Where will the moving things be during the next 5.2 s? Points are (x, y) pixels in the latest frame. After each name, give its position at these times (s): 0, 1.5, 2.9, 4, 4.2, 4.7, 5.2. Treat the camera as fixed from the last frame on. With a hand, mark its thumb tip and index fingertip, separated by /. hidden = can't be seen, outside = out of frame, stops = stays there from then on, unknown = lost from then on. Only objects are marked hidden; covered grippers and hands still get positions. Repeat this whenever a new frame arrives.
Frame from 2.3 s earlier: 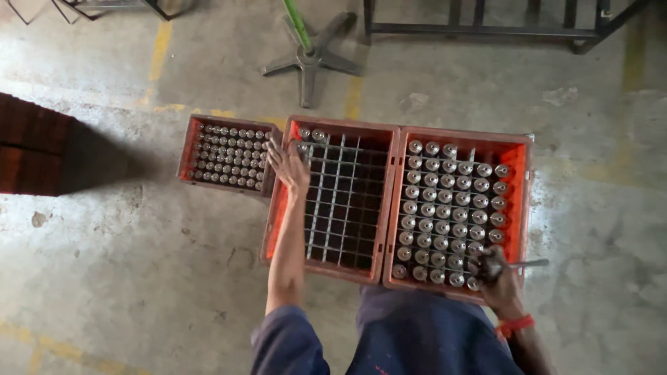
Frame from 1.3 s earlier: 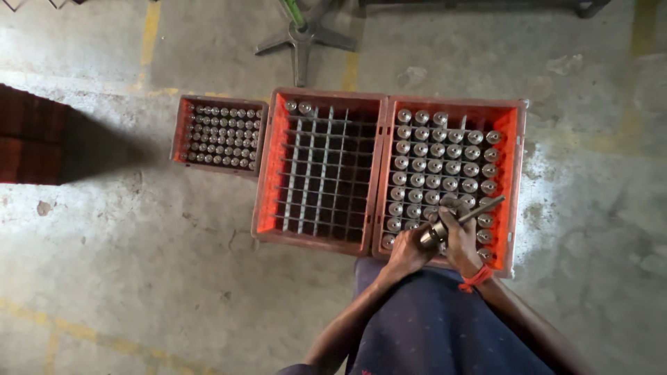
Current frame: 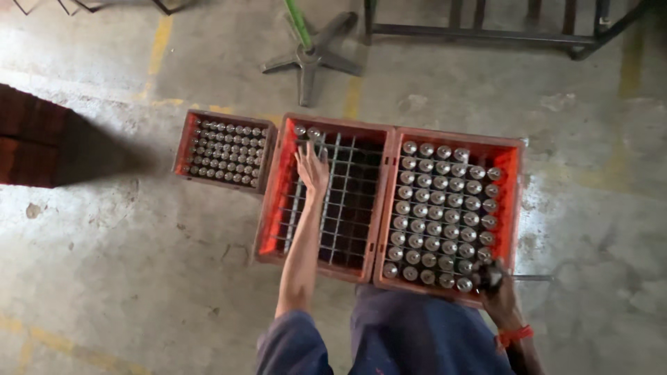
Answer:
metal gauge tool with rod handle: (500, 276) (465, 250) (488, 271) (466, 250) (474, 253) (529, 254) (548, 288)
shiny steel cylinder: (315, 133) (437, 266) (487, 160) stops
shiny steel cylinder: (300, 131) (300, 131) (300, 131) (428, 267) (438, 271) (457, 251) (504, 162)
left hand: (327, 144)/(314, 132) (446, 279)/(438, 260) (308, 138)/(290, 118) (433, 275)/(429, 256) (441, 280)/(436, 260) (467, 261)/(457, 235) (497, 167)/(511, 149)
right hand: (500, 254)/(488, 254) (443, 244)/(443, 237) (473, 258)/(466, 255) (445, 242)/(446, 235) (452, 245)/(452, 241) (516, 239)/(514, 230) (539, 266)/(534, 258)

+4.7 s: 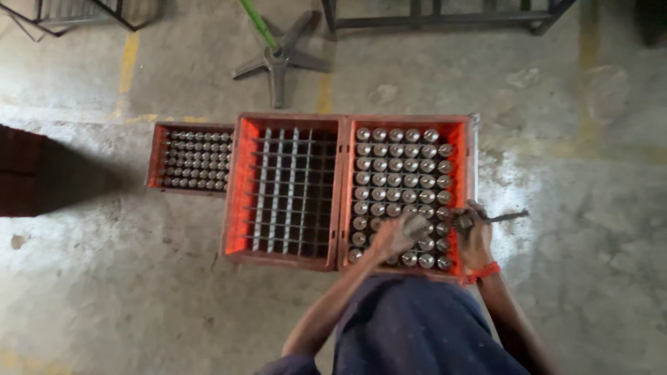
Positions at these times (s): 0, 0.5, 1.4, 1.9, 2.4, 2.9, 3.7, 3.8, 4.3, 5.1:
metal gauge tool with rod handle: (482, 220) (500, 250) (413, 287) (419, 283) (530, 228) (512, 245) (621, 238) (616, 227) (586, 187) (596, 201)
red crate full of shiny cylinders: (406, 196) (406, 196) (408, 190) (417, 195) (447, 237) (432, 258) (551, 248) (551, 233) (543, 182) (534, 177)
shiny steel cylinder: (415, 225) (439, 133) (499, 157) stops
left hand: (425, 234)/(416, 210) (441, 139)/(450, 120) (371, 274)/(375, 252) (396, 272)/(403, 258) (368, 232)/(341, 235) (356, 257)/(351, 260) (491, 257)/(480, 258) (494, 231)/(480, 236) (503, 171)/(491, 173) (519, 186)/(512, 185)
right hand: (468, 207)/(467, 199) (491, 230)/(487, 223) (413, 267)/(405, 268) (416, 253)/(411, 263) (509, 241)/(518, 242) (503, 256)/(511, 247) (592, 235)/(592, 231) (587, 225)/(591, 224) (563, 180)/(569, 185) (575, 191)/(581, 210)

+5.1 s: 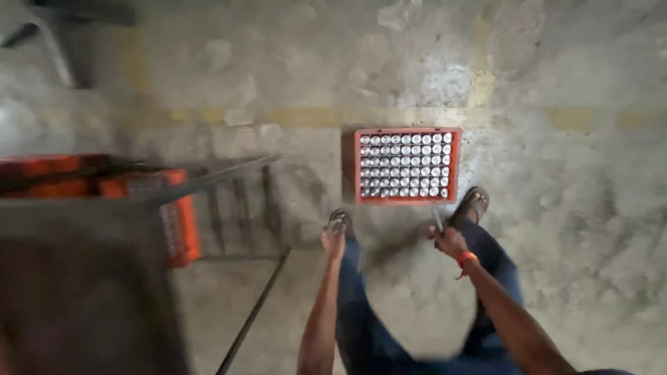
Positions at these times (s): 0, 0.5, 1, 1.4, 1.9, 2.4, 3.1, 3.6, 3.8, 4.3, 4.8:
metal gauge tool with rod handle: (439, 225) (379, 312) outside (210, 363) (1, 325) (174, 336) (201, 336) (197, 360) outside outside outside
red crate with mostly empty divider grid: outside outside outside outside outside (122, 271) (171, 252) (183, 243) (217, 281) stops
left hand: (348, 209)/(344, 204) (278, 298)/(280, 287) (199, 368)/(200, 355) outside outside (60, 335)/(25, 308) (78, 339)/(37, 313) (51, 350)/(7, 326) outside outside outside
right hand: (415, 213)/(423, 234) (351, 308)/(362, 296) (329, 357)/(322, 370) (182, 346)/(201, 354) outside/(5, 320) (150, 327)/(171, 315) (177, 324)/(197, 324) (168, 334)/(186, 330) outside/(175, 370) outside outside

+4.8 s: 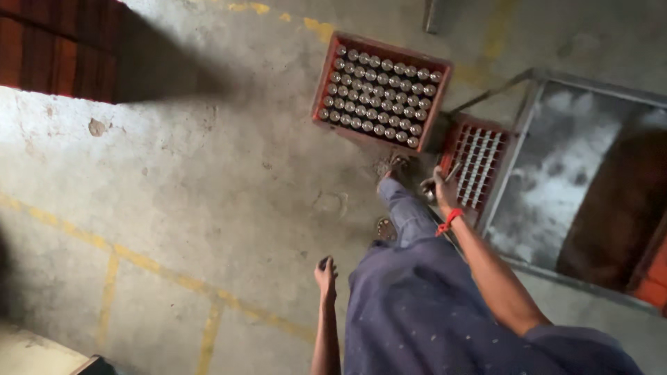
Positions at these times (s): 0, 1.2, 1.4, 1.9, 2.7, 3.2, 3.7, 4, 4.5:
metal gauge tool with rod handle: (438, 183) (406, 218) (421, 227) (457, 248) (540, 297) (518, 287) (633, 300) (666, 284) (626, 303)
red crate with mostly empty divider grid: (652, 266) (652, 266) (652, 266) (652, 266) (652, 266) (652, 266) (652, 266) (652, 266) outside
red crate full of steel cylinders: (381, 93) (386, 139) (388, 145) (396, 201) (583, 198) (586, 192) (593, 183) (583, 174) (598, 182)
left hand: (331, 249)/(331, 247) (375, 109)/(364, 97) (368, 116)/(357, 110) (341, 143)/(336, 141) (644, 115)/(607, 95) outside (523, 214)/(509, 194) (591, 288)/(604, 260) (591, 277)/(607, 270)
right hand: (434, 157)/(421, 173) (390, 199)/(397, 207) (393, 199)/(396, 204) (441, 268)/(444, 273) (550, 275)/(541, 268) (540, 263)/(532, 261) (620, 290)/(619, 282) (665, 287)/(665, 265) (642, 296)/(617, 274)

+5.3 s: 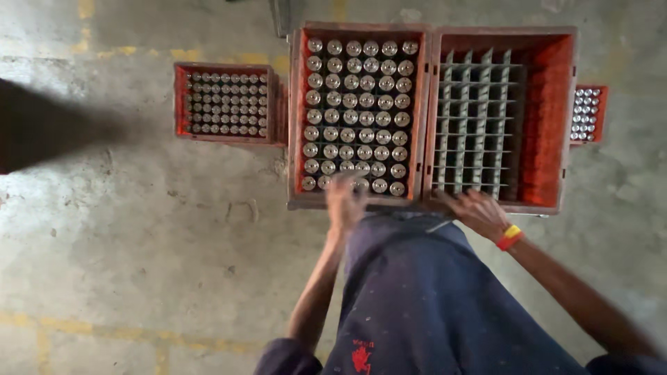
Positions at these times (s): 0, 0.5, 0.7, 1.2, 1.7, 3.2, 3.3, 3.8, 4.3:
metal gauge tool with rod handle: (446, 220) (588, 124) (562, 106) (556, 104) (558, 156) (497, 172) (493, 172) (514, 166) (488, 182)
red crate with mostly empty divider grid: (498, 119) (491, 119) (484, 118) (481, 116) (494, 119) stops
shiny steel cylinder: (397, 189) (397, 189) (397, 189) (397, 189) (391, 189) (474, 199) (473, 199) (425, 195) (428, 191)
left hand: (364, 188)/(363, 176) (381, 181)/(375, 172) (363, 168)/(352, 164) (356, 167)/(346, 164) (384, 189)/(390, 173) (474, 214)/(461, 199) (475, 215)/(460, 201) (422, 200)/(422, 186) (382, 183)/(377, 164)
right hand: (461, 208)/(445, 194) (568, 118)/(582, 110) (547, 112)/(552, 101) (534, 106)/(541, 112) (566, 135)/(549, 141) (473, 171)/(468, 164) (469, 169)/(464, 164) (492, 163)/(493, 154) (473, 174)/(472, 169)

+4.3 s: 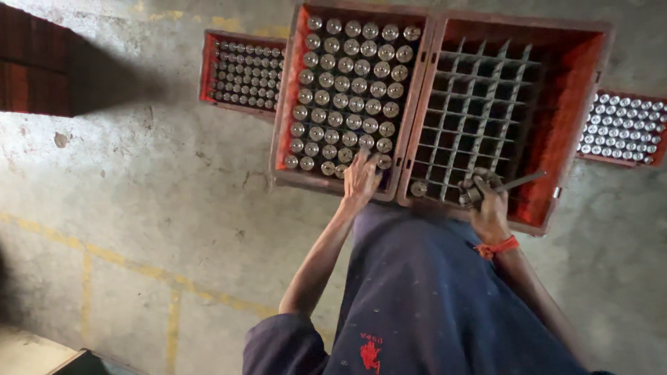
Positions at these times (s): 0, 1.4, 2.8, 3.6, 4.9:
metal gauge tool with rod handle: (494, 190) (500, 173) (494, 186) (523, 179) (501, 196)
shiny steel cylinder: (384, 161) (448, 199) hidden hidden (435, 191)
shiny steel cylinder: (385, 145) (385, 145) (428, 182) (452, 197) (455, 194)
shiny steel cylinder: (387, 129) (387, 129) (387, 129) (387, 129) (419, 168)
left hand: (379, 173)/(377, 154) (456, 212)/(446, 193) (441, 189)/(437, 177) (444, 206)/(447, 186) (438, 175)/(429, 176)
right hand: (479, 179)/(480, 173) (484, 167)/(483, 159) (475, 174)/(473, 170) (508, 166)/(509, 161) (485, 182)/(483, 176)

